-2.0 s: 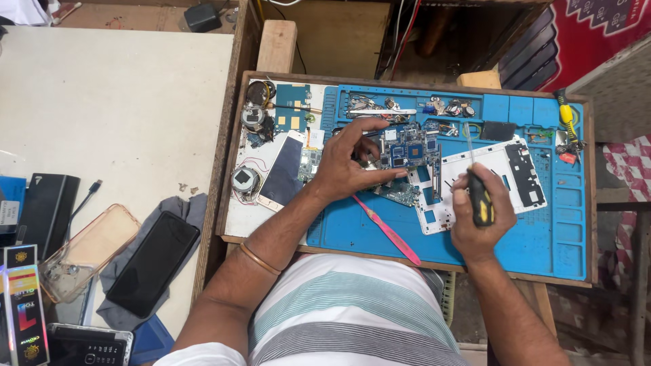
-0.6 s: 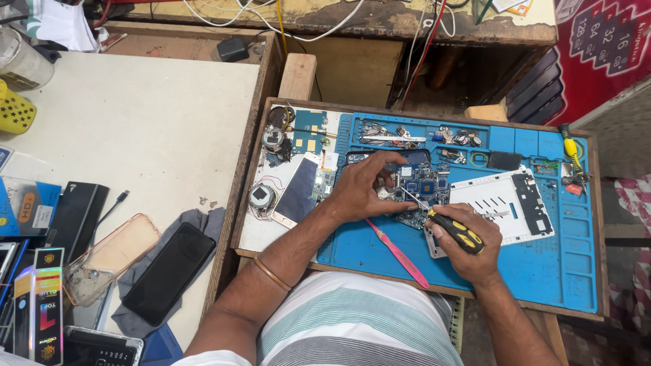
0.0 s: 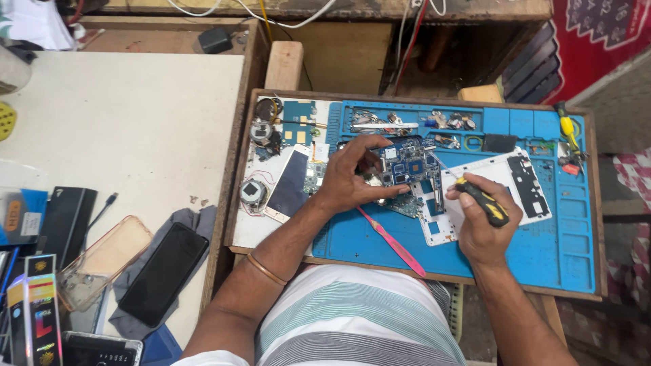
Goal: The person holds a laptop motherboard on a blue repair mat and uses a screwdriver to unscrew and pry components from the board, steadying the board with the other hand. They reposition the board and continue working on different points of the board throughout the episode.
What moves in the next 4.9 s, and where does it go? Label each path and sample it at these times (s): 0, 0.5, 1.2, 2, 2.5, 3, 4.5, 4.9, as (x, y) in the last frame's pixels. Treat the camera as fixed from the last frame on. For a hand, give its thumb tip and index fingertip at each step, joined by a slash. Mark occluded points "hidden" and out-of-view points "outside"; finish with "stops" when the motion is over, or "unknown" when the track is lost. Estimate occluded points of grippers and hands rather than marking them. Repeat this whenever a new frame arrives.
blue circuit board: (413, 166) (365, 179) (347, 184) (343, 171) (343, 166) (340, 167) (356, 144) (361, 144)
black and yellow screwdriver: (478, 196) (414, 203) (391, 211) (388, 198) (389, 190) (385, 191) (399, 168) (404, 170)
left hand: (401, 193)/(386, 144) (350, 205)/(335, 156) (330, 209)/(316, 162) (327, 198)/(315, 150) (328, 194)/(321, 144) (326, 194)/(318, 146) (341, 170)/(332, 121) (345, 172)/(339, 120)
right hand: (465, 196)/(466, 179) (400, 202)/(402, 185) (375, 209)/(376, 195) (372, 199)/(372, 184) (373, 191)/(373, 178) (371, 192)/(372, 179) (383, 168)/(382, 155) (388, 170)/(386, 158)

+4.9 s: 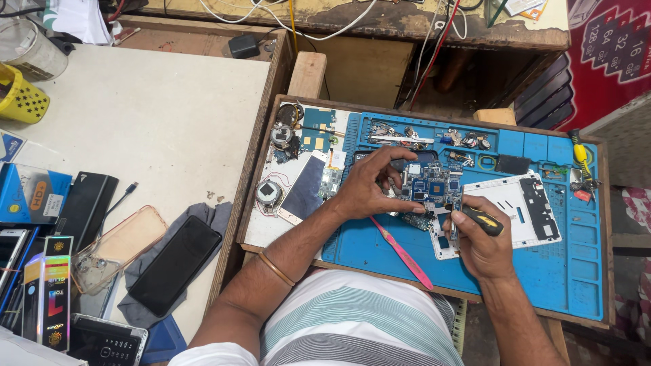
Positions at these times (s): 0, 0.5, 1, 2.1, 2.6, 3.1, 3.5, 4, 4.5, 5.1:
blue circuit board: (432, 186) (433, 193) (434, 185) (439, 182) (444, 182) (448, 178) (448, 180) (451, 176) (455, 174) (463, 171)
black and yellow screwdriver: (475, 217) (476, 219) (476, 214) (482, 209) (486, 209) (487, 204) (489, 205) (492, 202) (495, 199) (502, 198)
left hand: (417, 215)/(414, 160) (420, 222)/(421, 165) (419, 213)/(420, 157) (426, 211)/(427, 155) (430, 210)/(432, 154) (433, 203)/(428, 149) (434, 207)/(434, 150) (437, 205)/(441, 148) (443, 198)/(447, 146) (449, 194)/(448, 139)
right hand: (457, 215)/(454, 200) (460, 220)/(454, 205) (458, 214)/(454, 200) (466, 210)/(461, 196) (468, 208)/(464, 195) (470, 205)/(466, 191) (473, 205)/(467, 192) (475, 202)/(470, 189) (477, 200)/(470, 187) (485, 197)/(478, 185)

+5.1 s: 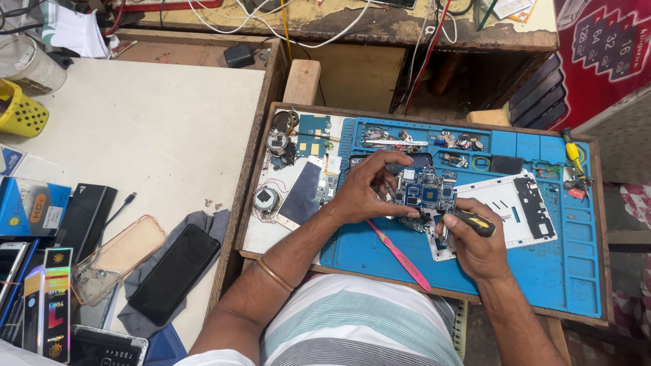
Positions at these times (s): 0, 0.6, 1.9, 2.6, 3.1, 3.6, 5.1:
blue circuit board: (426, 193) (429, 194) (432, 197) (437, 198) stops
black and yellow screwdriver: (467, 219) (471, 219) (474, 222) (479, 223) stops
left hand: (411, 218)/(408, 164) (416, 220)/(412, 169) (419, 225)/(420, 170) (423, 224)/(418, 173) (426, 224)/(421, 173) (427, 226)/(422, 173) (428, 228)/(430, 171)
right hand: (450, 218)/(444, 205) (453, 220)/(448, 206) (458, 222)/(451, 209) (461, 225)/(454, 210) stops

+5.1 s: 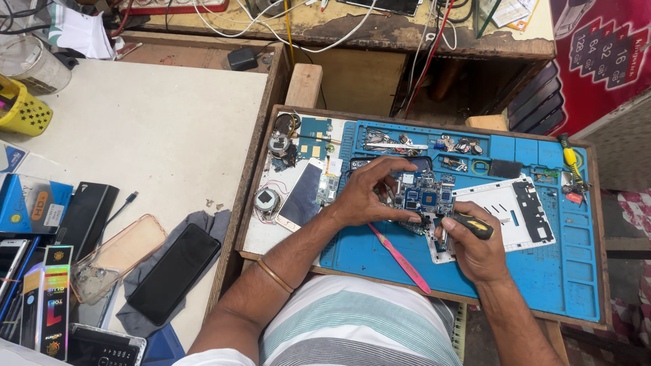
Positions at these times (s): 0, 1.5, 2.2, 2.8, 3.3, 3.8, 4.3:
blue circuit board: (425, 196) (409, 194) (396, 201) (389, 197) (382, 201) (387, 190) (391, 186)
black and yellow screwdriver: (466, 221) (451, 219) (438, 226) (430, 221) (425, 223) (429, 214) (432, 209)
left hand: (412, 225)/(415, 169) (395, 221)/(393, 167) (382, 227)/(379, 175) (374, 222)/(370, 171) (368, 226)/(367, 175) (372, 213)/(369, 163) (377, 209)/(372, 161)
right hand: (449, 222)/(442, 209) (434, 217)/(433, 204) (421, 225)/(420, 211) (413, 221)/(413, 206) (408, 223)/(407, 210) (412, 214)/(412, 200) (414, 209)/(412, 196)

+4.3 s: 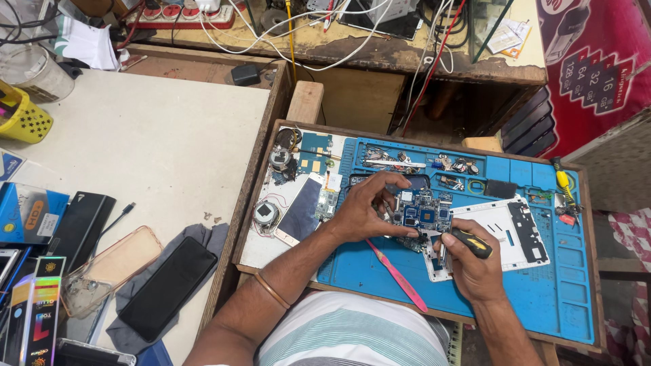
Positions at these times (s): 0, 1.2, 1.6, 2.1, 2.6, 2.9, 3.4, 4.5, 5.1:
blue circuit board: (424, 213) (432, 216) (433, 218) stops
black and yellow screwdriver: (466, 239) (475, 242) (475, 243) stops
left hand: (412, 239)/(406, 188) (420, 243)/(420, 188) (420, 244)/(415, 191) (421, 250)/(420, 196) (422, 251)/(420, 198) (422, 248)/(420, 193) stops
right hand: (448, 238)/(444, 223) (458, 242)/(454, 227) (458, 244)/(454, 228) (458, 246)/(454, 232) stops

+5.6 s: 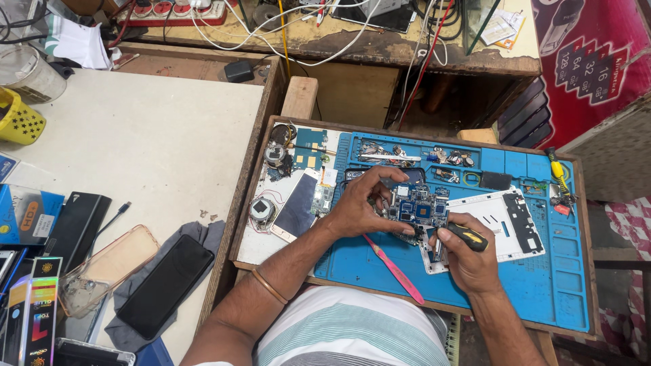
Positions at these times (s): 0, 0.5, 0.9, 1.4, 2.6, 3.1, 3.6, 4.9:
blue circuit board: (419, 208) (418, 211) (418, 209) (418, 207) (422, 194) (421, 197) (419, 190) (417, 190)
black and yellow screwdriver: (461, 232) (461, 232) (461, 231) (461, 230) (439, 236) (444, 237) (467, 226) (457, 238)
left hand: (406, 235)/(402, 182) (406, 238)/(405, 186) (407, 235)/(406, 184) (408, 231)/(404, 181) (412, 216)/(407, 168) (412, 219)/(406, 172) (410, 212)/(398, 167) (409, 214)/(399, 167)
right hand: (444, 232)/(440, 219) (443, 234)/(439, 221) (444, 232)/(440, 219) (444, 230)/(440, 217) (428, 238)/(436, 218) (433, 239)/(436, 218) (457, 231)/(461, 211) (447, 241)/(447, 222)

